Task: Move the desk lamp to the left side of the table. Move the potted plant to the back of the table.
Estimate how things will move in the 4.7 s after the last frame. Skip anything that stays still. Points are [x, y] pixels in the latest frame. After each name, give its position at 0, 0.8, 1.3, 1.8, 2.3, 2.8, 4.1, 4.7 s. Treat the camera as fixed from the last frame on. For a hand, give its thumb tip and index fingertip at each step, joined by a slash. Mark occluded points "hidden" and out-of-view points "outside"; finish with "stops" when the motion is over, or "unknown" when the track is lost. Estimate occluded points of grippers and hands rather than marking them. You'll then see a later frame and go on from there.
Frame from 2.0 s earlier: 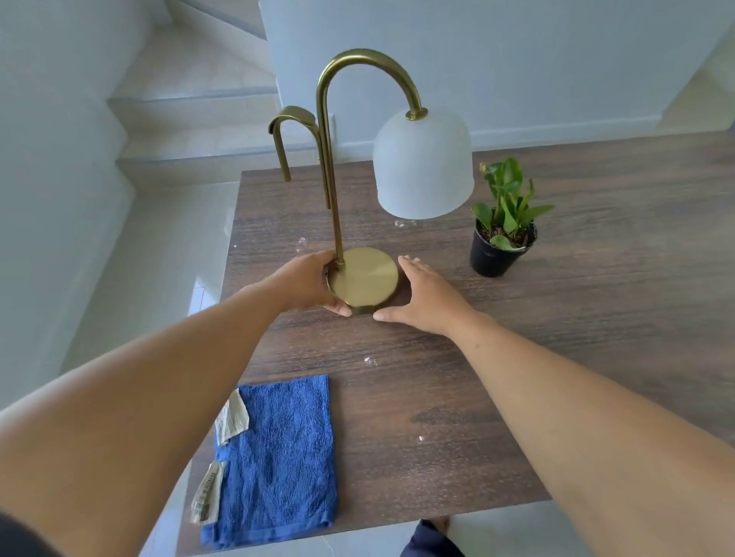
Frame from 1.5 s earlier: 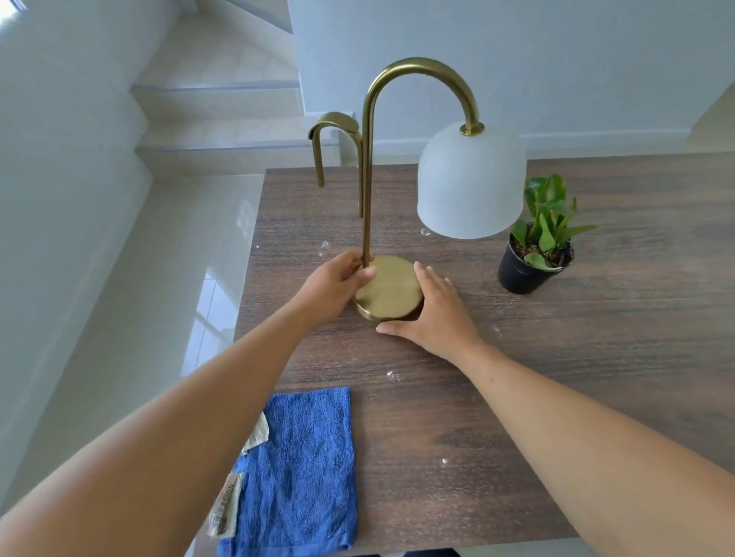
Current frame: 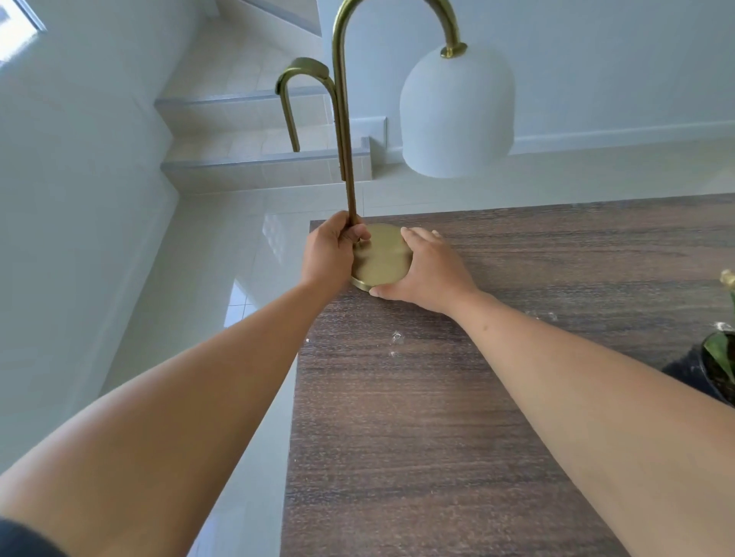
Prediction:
green plant in black pot: [714, 358] [714, 358] [714, 358] [714, 358] [676, 303] [533, 198] [529, 211] [529, 211]
left hand: [355, 230]/[364, 235] [358, 226]/[358, 226] [520, 321]/[500, 301] [676, 422]/[645, 341] [647, 365]/[627, 308] [512, 248]/[507, 215] [393, 536]/[374, 525] outside
right hand: [367, 293]/[406, 227] [370, 285]/[412, 228] [582, 425]/[602, 365] outside [666, 376]/[687, 326] [528, 251]/[537, 216] outside/[481, 540] outside

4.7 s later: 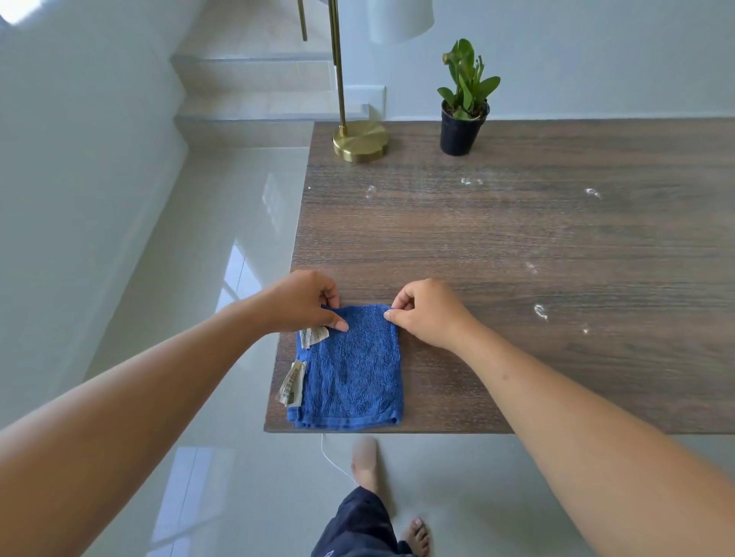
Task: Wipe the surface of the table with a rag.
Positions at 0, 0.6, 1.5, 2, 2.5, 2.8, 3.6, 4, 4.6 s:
blue rag with white tags: [348, 368] [432, 304] [473, 277] [488, 288] [489, 285] [488, 283] [553, 316] [502, 255] [587, 282]
left hand: [346, 329]/[333, 309] [439, 261]/[426, 246] [385, 243]/[375, 218] [373, 243]/[365, 216] [374, 246]/[365, 218] [373, 246]/[364, 218] [373, 245]/[364, 219] [374, 245]/[366, 218] [440, 248]/[428, 220]
right hand: [385, 314]/[395, 317] [479, 253]/[484, 260] [452, 265]/[471, 234] [462, 275]/[488, 245] [473, 273]/[492, 239] [477, 273]/[493, 237] [540, 314]/[553, 272] [473, 247]/[505, 220] [565, 276]/[584, 252]

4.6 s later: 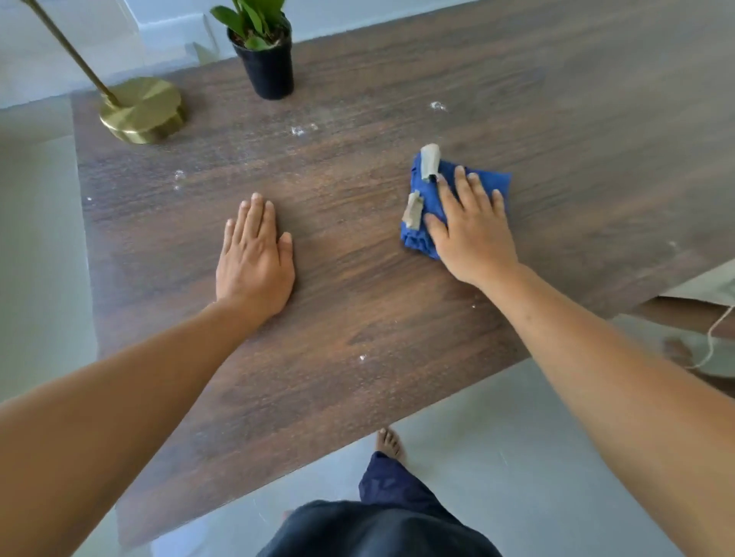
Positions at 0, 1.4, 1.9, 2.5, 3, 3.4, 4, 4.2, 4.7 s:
blue rag with white tags: [454, 209] [375, 328] [423, 289] [337, 360] [368, 272] [340, 242] [272, 307] [374, 254] [358, 231]
left hand: [282, 229]/[260, 197] [210, 270]/[187, 236] [182, 299]/[163, 262] [180, 300]/[162, 261] [180, 301]/[166, 265] [180, 303]/[168, 266] [161, 263]/[148, 226] stops
right hand: [427, 216]/[440, 181] [336, 362]/[346, 307] [391, 304]/[410, 260] [297, 383]/[325, 325] [327, 291]/[353, 249] [299, 257]/[329, 221] [233, 336]/[255, 281] [330, 274]/[365, 237] [312, 242]/[350, 209]

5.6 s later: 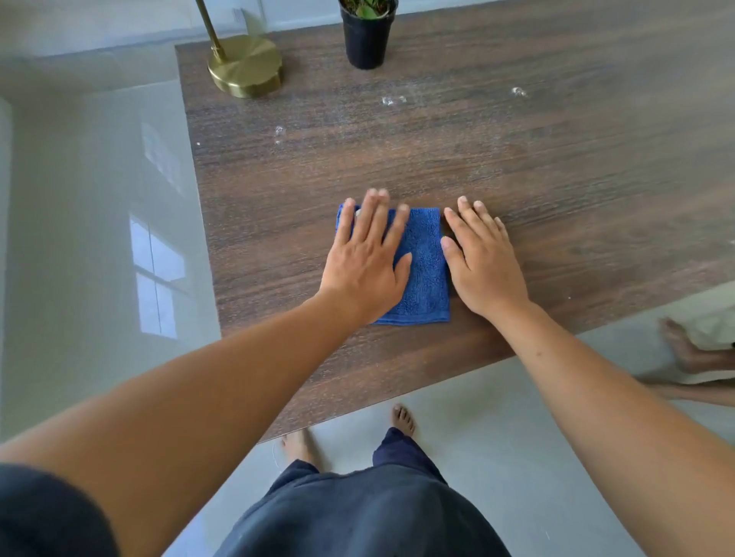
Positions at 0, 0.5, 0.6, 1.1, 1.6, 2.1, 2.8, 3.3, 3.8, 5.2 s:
blue rag with white tags: [393, 265] [311, 286] [312, 280] [325, 289] [351, 310] [291, 309] [280, 366] [348, 328] [303, 319] [275, 209]
left hand: [411, 252]/[391, 204] [351, 292]/[292, 247] [358, 282]/[292, 240] [390, 300]/[317, 245] [424, 330]/[370, 266] [366, 322]/[306, 262] [341, 397]/[301, 323] [403, 351]/[354, 280] [365, 335]/[307, 272] [332, 215]/[274, 170]
right hand: [447, 238]/[450, 210] [439, 237]/[458, 206] [436, 239]/[456, 203] [436, 240]/[455, 202] [426, 250]/[440, 210] [420, 251]/[438, 208] stops

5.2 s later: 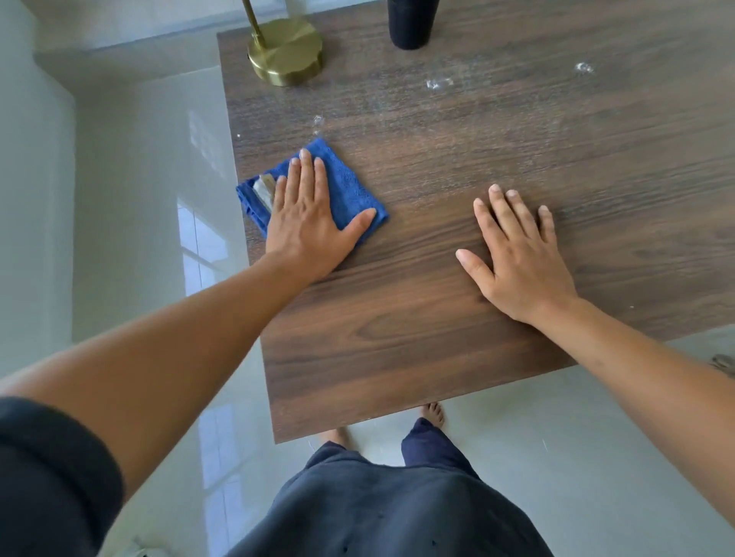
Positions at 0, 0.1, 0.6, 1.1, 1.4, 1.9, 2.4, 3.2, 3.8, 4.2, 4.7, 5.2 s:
blue rag with white tags: [312, 203] [352, 219] [363, 198] [362, 207] [357, 207] [314, 153] [319, 159] [268, 172] [281, 210] [284, 202] [309, 173] [378, 213]
left hand: [370, 211]/[312, 162] [407, 238]/[354, 180] [417, 219]/[371, 158] [400, 211]/[376, 154] [265, 217]/[233, 191] [271, 238]/[235, 211] [357, 294]/[339, 243] [296, 312]/[248, 281] [290, 308]/[235, 284] [292, 308]/[236, 282] [295, 285]/[240, 257] [303, 235]/[263, 201]
right hand: [463, 251]/[483, 203] [466, 251]/[484, 205] [467, 248]/[484, 204] [469, 249]/[482, 204] [390, 211]/[406, 162] [276, 162]/[287, 124] [282, 166]/[303, 117] [222, 194]/[257, 130] [246, 235]/[272, 165] [240, 223]/[279, 154] [271, 188]/[290, 139] [339, 229]/[369, 173]

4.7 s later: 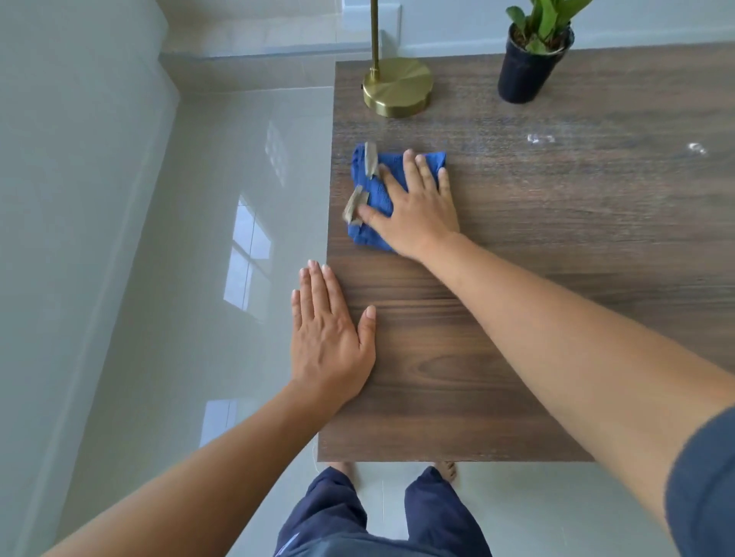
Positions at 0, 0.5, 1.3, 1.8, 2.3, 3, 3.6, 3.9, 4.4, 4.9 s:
blue rag with white tags: [397, 199] [460, 250] [607, 191] [607, 165] [605, 153] [478, 161] [538, 142] [478, 157] [622, 238] [695, 166]
left hand: [367, 303]/[319, 264] [382, 256]/[351, 216] [446, 197]/[432, 159] [443, 194]/[428, 157] [443, 194]/[428, 156] [394, 196]/[379, 164] [396, 197]/[380, 164] [397, 200]/[382, 166] [534, 178]/[516, 145] [545, 179]/[532, 143]
right hand: [361, 205]/[386, 164] [421, 257]/[458, 209] [574, 178]/[620, 164] [576, 152]/[625, 141] [565, 140]/[623, 128] [444, 155]/[496, 135] [507, 132]/[565, 130] [447, 149]/[500, 132] [579, 229]/[634, 202] [660, 148]/[709, 135]

